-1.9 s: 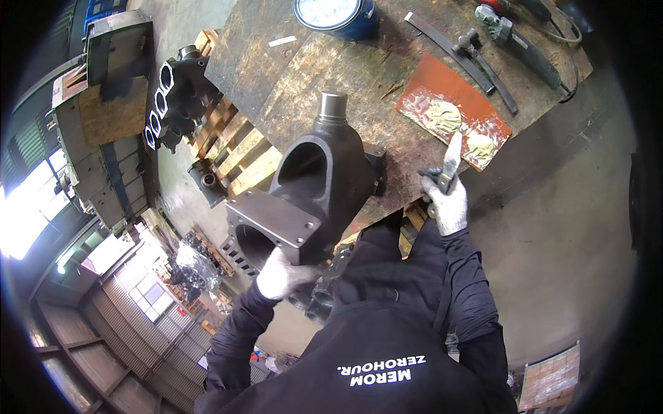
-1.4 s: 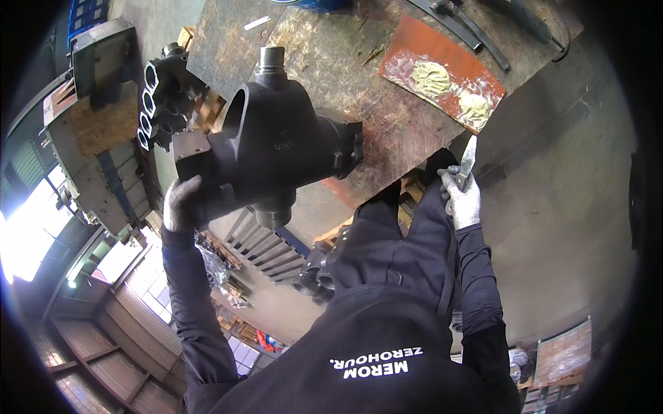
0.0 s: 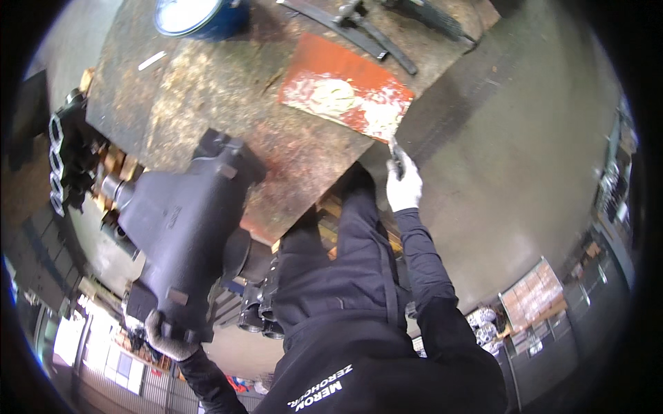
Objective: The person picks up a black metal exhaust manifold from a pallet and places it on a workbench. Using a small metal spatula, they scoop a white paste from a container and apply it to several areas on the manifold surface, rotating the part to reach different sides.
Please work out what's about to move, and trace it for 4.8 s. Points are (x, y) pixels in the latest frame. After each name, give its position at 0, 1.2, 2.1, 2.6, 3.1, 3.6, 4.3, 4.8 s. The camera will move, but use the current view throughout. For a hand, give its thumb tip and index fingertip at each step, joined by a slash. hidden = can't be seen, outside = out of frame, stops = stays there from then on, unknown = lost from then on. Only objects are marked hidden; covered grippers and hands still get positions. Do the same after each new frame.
small metal spatula: (396, 158) (386, 151) (331, 168) (249, 197) (240, 206) (228, 232) (226, 225) (246, 201)
left hand: (154, 317)/(154, 311) (179, 321)/(154, 313) (181, 323)/(180, 318) (202, 318)/(183, 315) (192, 320)/(182, 316) (189, 322)/(180, 316) (179, 320)/(182, 314) (191, 316)/(179, 314)
right hand: (392, 161)/(400, 149) (383, 159)/(386, 147) (335, 165)/(327, 159) (256, 207)/(248, 193) (249, 222)/(237, 205) (242, 243)/(227, 225) (239, 237)/(224, 222) (254, 217)/(245, 201)

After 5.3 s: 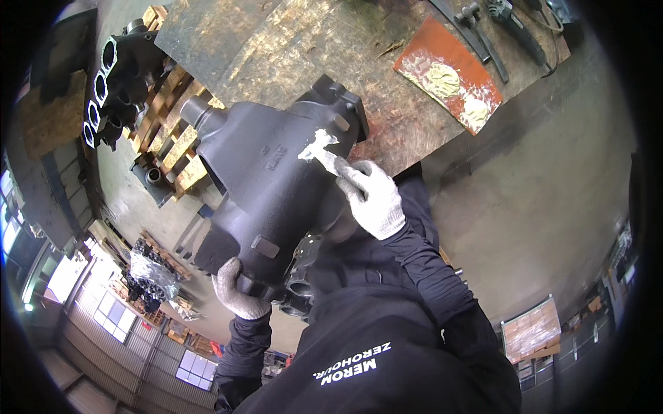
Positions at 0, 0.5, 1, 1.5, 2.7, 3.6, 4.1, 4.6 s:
small metal spatula: (340, 170) (349, 141) (346, 161) (330, 182) (469, 141) (447, 142) (345, 130) (341, 133)
left hand: (236, 270)/(237, 262) (236, 270)/(238, 263) (253, 272)/(234, 265) (245, 269)/(235, 266) (214, 267)/(216, 262) (225, 270)/(218, 262) (239, 272)/(236, 267) (256, 275)/(239, 269)
right hand: (344, 184)/(340, 165) (357, 157)/(351, 141) (351, 179)/(346, 161) (341, 197)/(332, 176) (463, 147)/(469, 137) (456, 144)/(440, 137) (357, 146)/(350, 129) (349, 147)/(343, 132)

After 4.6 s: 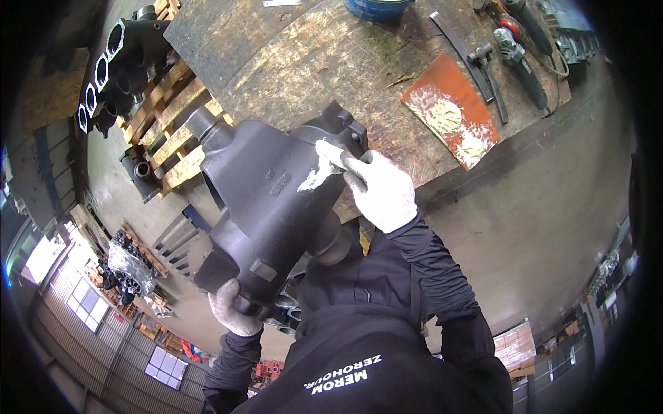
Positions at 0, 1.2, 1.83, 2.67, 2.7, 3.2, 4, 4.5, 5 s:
small metal spatula: (346, 162) (346, 173) (338, 165) (351, 172) (351, 173) (341, 134) (344, 137) (354, 150) (351, 158)
left hand: (249, 291)/(233, 284) (243, 290)/(235, 283) (259, 290)/(232, 283) (264, 292)/(230, 280) (262, 291)/(228, 280) (251, 289)/(233, 282) (231, 289)/(232, 284) (238, 288)/(232, 279) (238, 285)/(235, 279)
right hand: (352, 178)/(348, 162) (351, 193)/(351, 174) (349, 182)/(341, 165) (360, 186)/(352, 168) (359, 187)/(351, 170) (357, 144)/(349, 133) (359, 141)/(344, 133) (361, 158)/(352, 147) (350, 169)/(350, 156)

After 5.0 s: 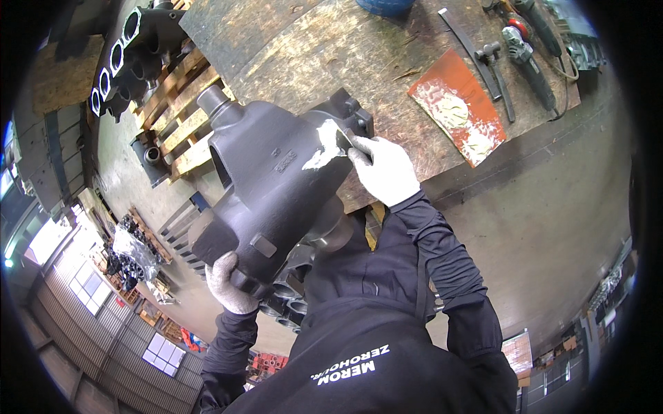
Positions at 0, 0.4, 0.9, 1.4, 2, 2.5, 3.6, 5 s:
small metal spatula: (354, 145) (349, 162) (302, 187) (305, 191) (308, 204) (310, 217) (276, 144) (270, 146)
left hand: (236, 264)/(233, 258) (232, 260)/(237, 255) (235, 258)/(241, 251) (237, 257)/(242, 250) (232, 253)/(238, 245) (234, 252)/(237, 243) (236, 260)/(234, 245) (235, 266)/(237, 259)
right hand: (354, 155)/(354, 143) (352, 170)/(344, 155) (314, 202)/(302, 181) (319, 207)/(305, 187) (320, 218)/(307, 199) (322, 234)/(309, 212) (297, 129)/(263, 133) (287, 125)/(258, 139)

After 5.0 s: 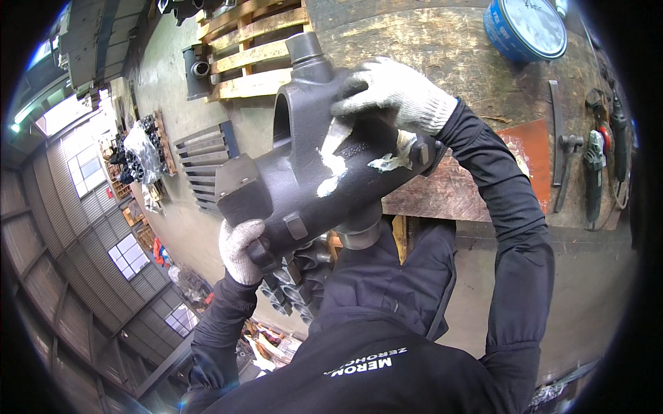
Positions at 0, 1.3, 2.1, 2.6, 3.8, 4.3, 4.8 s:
black metal exhaust manifold: (326, 158) (331, 157) (336, 159) (338, 159) (339, 160) (338, 152) (339, 149)
small metal spatula: (344, 122) (363, 105) (382, 208) (365, 211) (384, 204) (356, 216) (361, 218)
left hand: (251, 227)/(255, 220) (250, 223)/(258, 220) (251, 208)/(259, 204) (247, 197)/(253, 196) (250, 191)/(256, 193) (249, 180)/(250, 188) (252, 175)/(253, 182)
right hand: (370, 109)/(336, 110) (384, 111)/(364, 95) (384, 225)/(391, 205) (363, 229)/(375, 210) (378, 227)/(385, 205) (357, 236)/(362, 207) (362, 241)/(365, 214)

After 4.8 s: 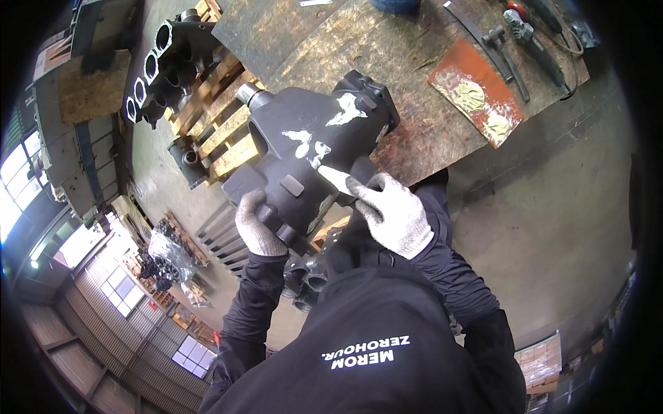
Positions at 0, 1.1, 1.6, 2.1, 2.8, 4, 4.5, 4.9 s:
small metal spatula: (350, 186) (350, 166) (359, 154) (369, 161) (369, 170) (382, 162) (376, 175) (483, 159)
left hand: (257, 191)/(260, 197) (257, 189)/(260, 193) (258, 191)/(262, 196) (263, 200)/(268, 202) (264, 203)/(271, 207) (264, 212)/(269, 211) (261, 219)/(265, 217) (248, 222)/(252, 219)
right hand: (362, 204)/(350, 180) (359, 182)/(349, 160) (365, 172)/(358, 150) (375, 177)/(369, 158) (376, 185)/(368, 164) (389, 168)/(381, 163) (384, 190)/(377, 168) (473, 168)/(483, 153)

